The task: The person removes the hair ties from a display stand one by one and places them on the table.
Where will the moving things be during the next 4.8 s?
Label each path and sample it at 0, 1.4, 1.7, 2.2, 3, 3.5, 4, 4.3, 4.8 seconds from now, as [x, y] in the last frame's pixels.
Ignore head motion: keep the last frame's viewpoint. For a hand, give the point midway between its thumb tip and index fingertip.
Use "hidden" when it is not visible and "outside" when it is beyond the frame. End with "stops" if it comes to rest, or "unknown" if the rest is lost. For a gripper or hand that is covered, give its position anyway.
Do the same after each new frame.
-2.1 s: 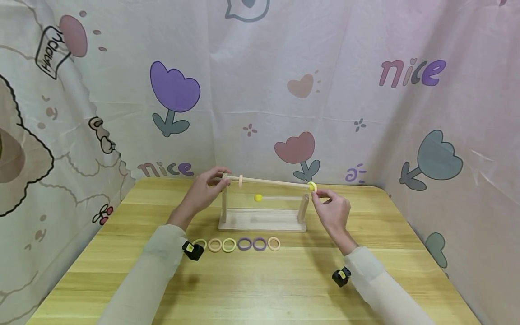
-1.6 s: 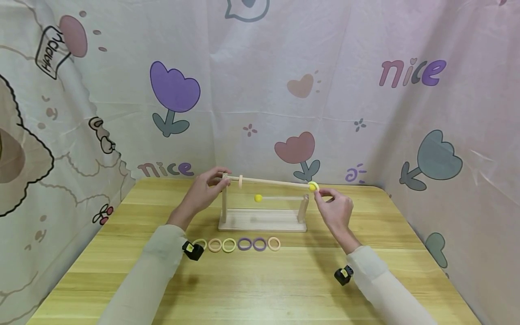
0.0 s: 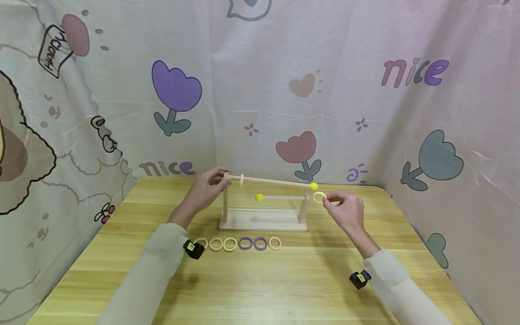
yellow hair tie: [319, 197] [296, 232] [293, 236] [290, 240] [289, 242] stops
right hand: [322, 200] [294, 229] [292, 233] [287, 238] [286, 239] [286, 240] [284, 226] [275, 208] [256, 191]

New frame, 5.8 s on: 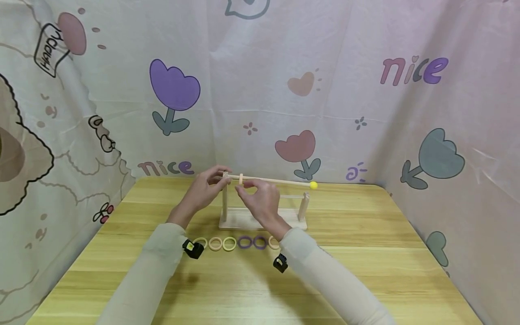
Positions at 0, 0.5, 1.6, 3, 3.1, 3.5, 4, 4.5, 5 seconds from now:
peach hair tie: [241, 180] [244, 180] [256, 181] [278, 184] [280, 184] [286, 185] [290, 185] [294, 185] [298, 186]
right hand: [233, 186] [238, 184] [250, 184] [274, 187] [276, 187] [282, 187] [287, 188] [290, 188] [295, 189]

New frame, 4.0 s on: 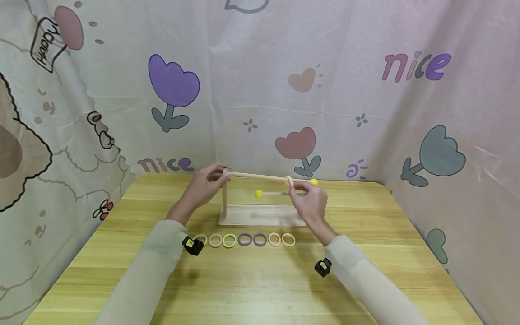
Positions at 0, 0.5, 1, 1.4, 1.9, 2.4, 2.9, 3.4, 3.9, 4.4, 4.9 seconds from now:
peach hair tie: [290, 182] [294, 182] [298, 183] [302, 183] [305, 183] [307, 184] [311, 183] [312, 183] [317, 183] [322, 184] [320, 192]
right hand: [287, 185] [291, 186] [295, 186] [298, 186] [302, 187] [305, 188] [308, 188] [312, 188] [316, 186] [323, 188] [321, 196]

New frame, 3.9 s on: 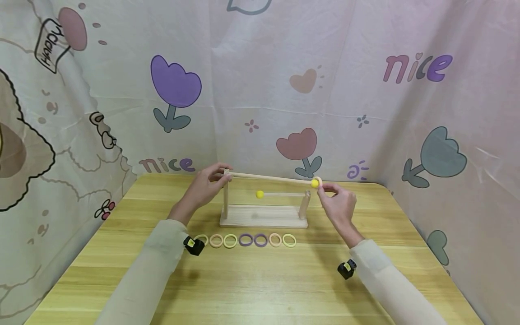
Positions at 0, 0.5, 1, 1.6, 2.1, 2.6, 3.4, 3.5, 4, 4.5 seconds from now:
peach hair tie: [318, 183] [323, 185] [321, 193] [313, 204] [311, 217] [308, 226] [306, 238] stops
right hand: [317, 187] [324, 189] [322, 196] [316, 205] [312, 217] [310, 226] [304, 237] stops

